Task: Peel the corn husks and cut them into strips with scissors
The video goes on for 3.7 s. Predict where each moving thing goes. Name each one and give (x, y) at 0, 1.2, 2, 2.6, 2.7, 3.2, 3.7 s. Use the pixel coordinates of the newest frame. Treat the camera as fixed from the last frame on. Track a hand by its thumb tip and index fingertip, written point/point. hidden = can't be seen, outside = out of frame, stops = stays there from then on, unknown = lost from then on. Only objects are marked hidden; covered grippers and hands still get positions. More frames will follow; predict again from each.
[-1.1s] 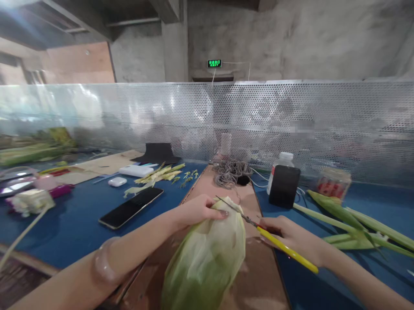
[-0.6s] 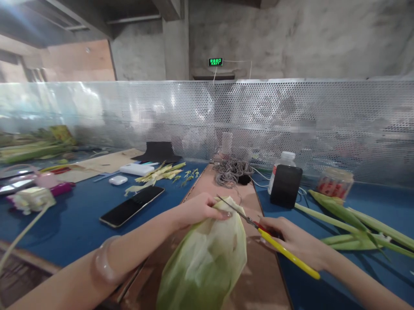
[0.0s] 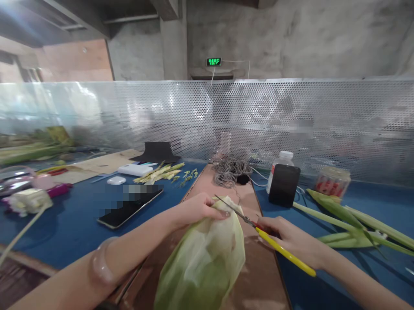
left hand: (229, 218)/(230, 220) (230, 223)/(231, 226) (232, 228)/(238, 226) (231, 228)/(229, 229) stops

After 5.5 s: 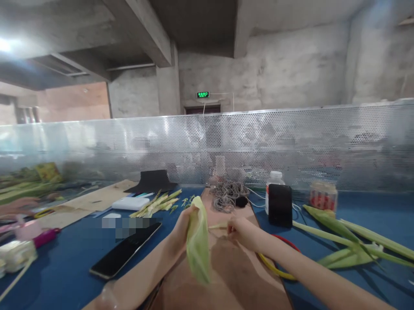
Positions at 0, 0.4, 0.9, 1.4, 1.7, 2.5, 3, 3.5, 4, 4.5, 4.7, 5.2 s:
pale green corn husk: (198, 239) (202, 251) (190, 269) (208, 265) (223, 265) (228, 282) (226, 262) (229, 240) (238, 252) (241, 254) (240, 252) (237, 251)
left hand: (201, 205)/(205, 214) (208, 212)/(212, 223) (214, 242)/(212, 256) (218, 217)/(221, 225) (228, 226)/(227, 233) (235, 235)/(234, 235) (220, 215)/(219, 218) (222, 216)/(229, 228) (232, 230)/(231, 224) (237, 236)/(221, 205) (237, 237)/(222, 201) (232, 234)/(230, 210)
right hand: (232, 233)/(229, 235) (226, 226)/(223, 224) (165, 180)/(173, 177) (228, 205)/(224, 210) (233, 238)/(232, 226) (248, 243)/(240, 231) (240, 256)/(235, 260) (243, 249)/(235, 243) (252, 238)/(251, 212) (250, 249)/(243, 218) (246, 244)/(244, 218) (247, 246)/(244, 217)

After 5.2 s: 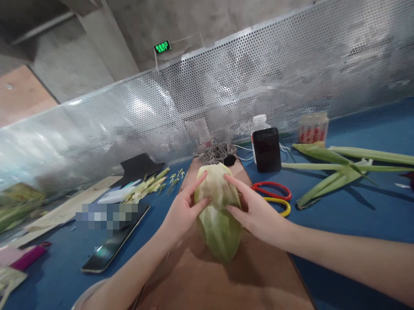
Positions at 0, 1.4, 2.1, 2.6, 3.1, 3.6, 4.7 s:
pale green corn husk: (219, 213) (222, 214) (218, 203) (216, 210) (221, 221) stops
left hand: (211, 197)/(206, 172) (211, 201)/(207, 174) (203, 192)/(201, 170) (201, 187)/(201, 174) (207, 192)/(209, 178) (204, 192)/(207, 178) (209, 197)/(211, 176)
right hand: (228, 204)/(224, 175) (228, 200)/(229, 171) (228, 199)/(226, 175) (226, 198)/(223, 188) (227, 198)/(224, 176) (227, 197)/(222, 177) (230, 204)/(221, 194)

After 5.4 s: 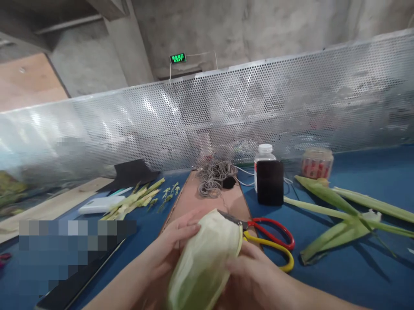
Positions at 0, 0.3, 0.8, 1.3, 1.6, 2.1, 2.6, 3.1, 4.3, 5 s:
pale green corn husk: (206, 263) (193, 290) (212, 233) (205, 231) (206, 228) (204, 223) (194, 217) (183, 210) (173, 201) (175, 203)
scissors with red and yellow handles: (259, 235) (259, 235) (259, 235) (259, 235) (259, 235) (259, 235) (259, 235) (253, 243) (234, 264) (231, 271)
left hand: (203, 225)/(205, 206) (203, 236)/(206, 211) (189, 220)/(204, 228) (196, 246)/(203, 214) (201, 263)/(212, 237) (201, 268)/(212, 227) (194, 252)/(203, 222) (184, 232)/(187, 204) (171, 221)/(170, 194) (175, 228)/(175, 198)
right hand: (226, 256)/(215, 239) (223, 260)/(219, 209) (220, 250)/(227, 211) (217, 269)/(226, 218) (221, 262)/(234, 212) (219, 271)/(223, 218) (226, 246)/(221, 211) (252, 243)/(266, 242) (218, 272)/(220, 263) (209, 277)/(219, 275)

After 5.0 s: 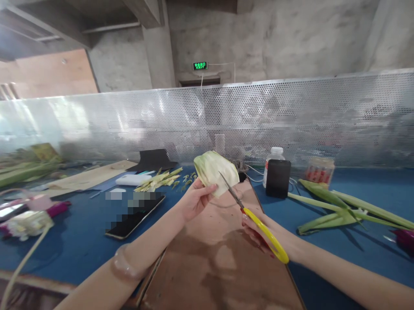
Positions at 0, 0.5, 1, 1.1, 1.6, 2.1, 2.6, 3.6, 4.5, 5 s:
right hand: (237, 217)/(242, 221) (239, 217)/(244, 223) (241, 217)/(244, 225) (241, 217)/(244, 225) (242, 219)/(245, 224) (240, 220)/(245, 224) (239, 222)/(245, 227) stops

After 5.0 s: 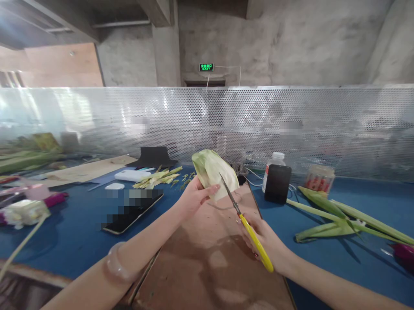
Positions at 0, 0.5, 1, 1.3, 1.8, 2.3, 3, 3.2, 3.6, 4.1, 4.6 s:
pale green corn husk: (215, 173) (216, 175) (217, 175) (217, 173) (219, 174) (222, 175) (222, 176) (222, 176) (219, 177) (202, 173) (227, 185)
scissors with red and yellow handles: (246, 222) (247, 224) (248, 223) (247, 222) (248, 222) (248, 222) (248, 222) (249, 222) (249, 222) (257, 212) (266, 223)
left hand: (218, 187)/(217, 174) (221, 189)/(220, 175) (222, 191)/(220, 176) (221, 191)/(220, 177) (223, 193)/(220, 179) (225, 196)/(222, 181) (226, 197)/(224, 183) (226, 197)/(225, 183) (223, 191)/(221, 179) (209, 178)/(206, 168) (225, 200)/(228, 187)

